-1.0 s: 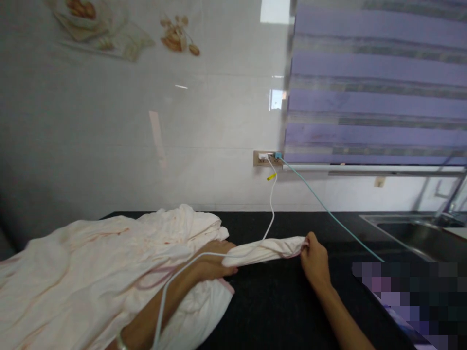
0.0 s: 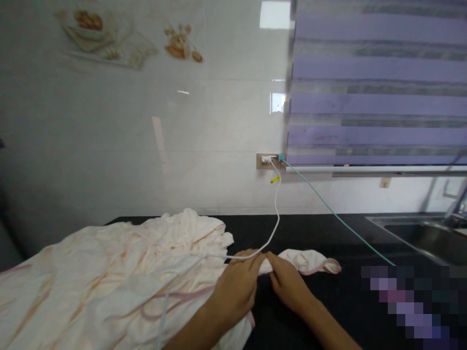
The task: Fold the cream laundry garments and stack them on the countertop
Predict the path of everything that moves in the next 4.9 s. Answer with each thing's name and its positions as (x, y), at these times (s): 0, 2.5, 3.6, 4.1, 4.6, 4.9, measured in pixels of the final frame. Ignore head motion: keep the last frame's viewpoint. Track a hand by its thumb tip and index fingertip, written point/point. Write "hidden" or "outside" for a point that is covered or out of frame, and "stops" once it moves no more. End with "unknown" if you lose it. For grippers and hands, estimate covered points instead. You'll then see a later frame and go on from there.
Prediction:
cream garment with pink trim: (274, 262) (270, 262) (313, 247) (280, 253) (263, 260) (271, 263)
left hand: (251, 281)/(267, 258) (249, 271)/(253, 257) unknown
right hand: (273, 272)/(261, 261) (281, 265)/(271, 250) (328, 246)/(327, 238) (281, 260)/(278, 239) (256, 293)/(252, 262) (277, 268)/(272, 255)

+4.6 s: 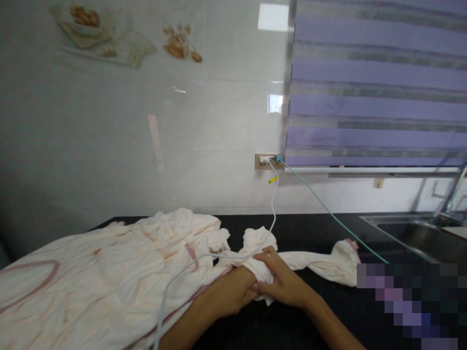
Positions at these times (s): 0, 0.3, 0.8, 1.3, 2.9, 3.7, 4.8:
cream garment with pink trim: (261, 258) (269, 260) (306, 256) (307, 255) (267, 267) (264, 294) (275, 295)
left hand: (257, 290)/(271, 273) (256, 270)/(260, 268) (240, 263)/(239, 262) (240, 263)/(240, 262) unknown
right hand: (255, 290)/(250, 260) (275, 266)/(270, 253) (317, 253)/(326, 250) (322, 251)/(332, 249) (276, 264)/(277, 256) (265, 282)/(259, 256) (273, 264)/(267, 252)

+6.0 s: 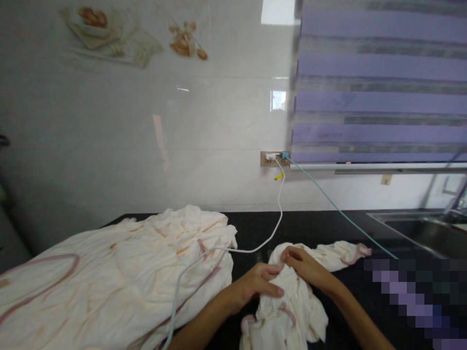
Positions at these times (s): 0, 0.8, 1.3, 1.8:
cream garment with pink trim: (290, 297) (299, 286) (302, 286) (301, 283)
left hand: (285, 299)/(297, 283) (305, 327)/(311, 302) outside outside/(322, 330)
right hand: (283, 257)/(283, 265) (301, 243)/(307, 238) unknown

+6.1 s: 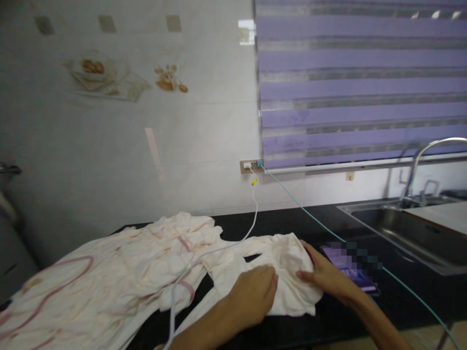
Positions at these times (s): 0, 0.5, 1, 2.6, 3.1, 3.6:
cream garment with pink trim: (274, 272) (276, 285) (287, 281) (314, 258) (306, 256) (295, 257)
left hand: (280, 277)/(278, 289) (305, 264)/(296, 262) (305, 231)/(299, 236) (344, 223)/(331, 215) (342, 315)/(345, 305) (292, 330)/(284, 321)
right hand: (298, 275)/(293, 245) (316, 291)/(302, 259) (335, 285)/(328, 276) (377, 257)/(378, 263) (345, 245)/(339, 232) (303, 259)/(299, 258)

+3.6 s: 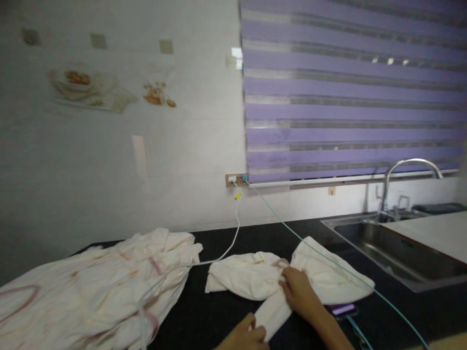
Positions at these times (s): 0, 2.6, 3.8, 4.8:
cream garment with pink trim: (276, 278) (257, 277) (269, 285) (268, 284)
left hand: outside (147, 304)/(155, 299) (275, 270)/(279, 267) (340, 325)/(322, 300)
right hand: (284, 281)/(280, 280) (286, 284)/(286, 277) (289, 269)/(282, 270) (291, 237)/(291, 240)

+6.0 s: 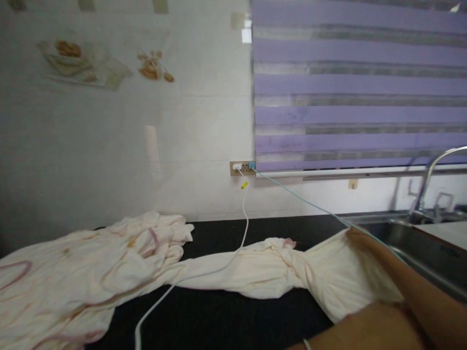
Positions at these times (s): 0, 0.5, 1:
cream garment with pink trim: hidden (320, 275) (316, 285)

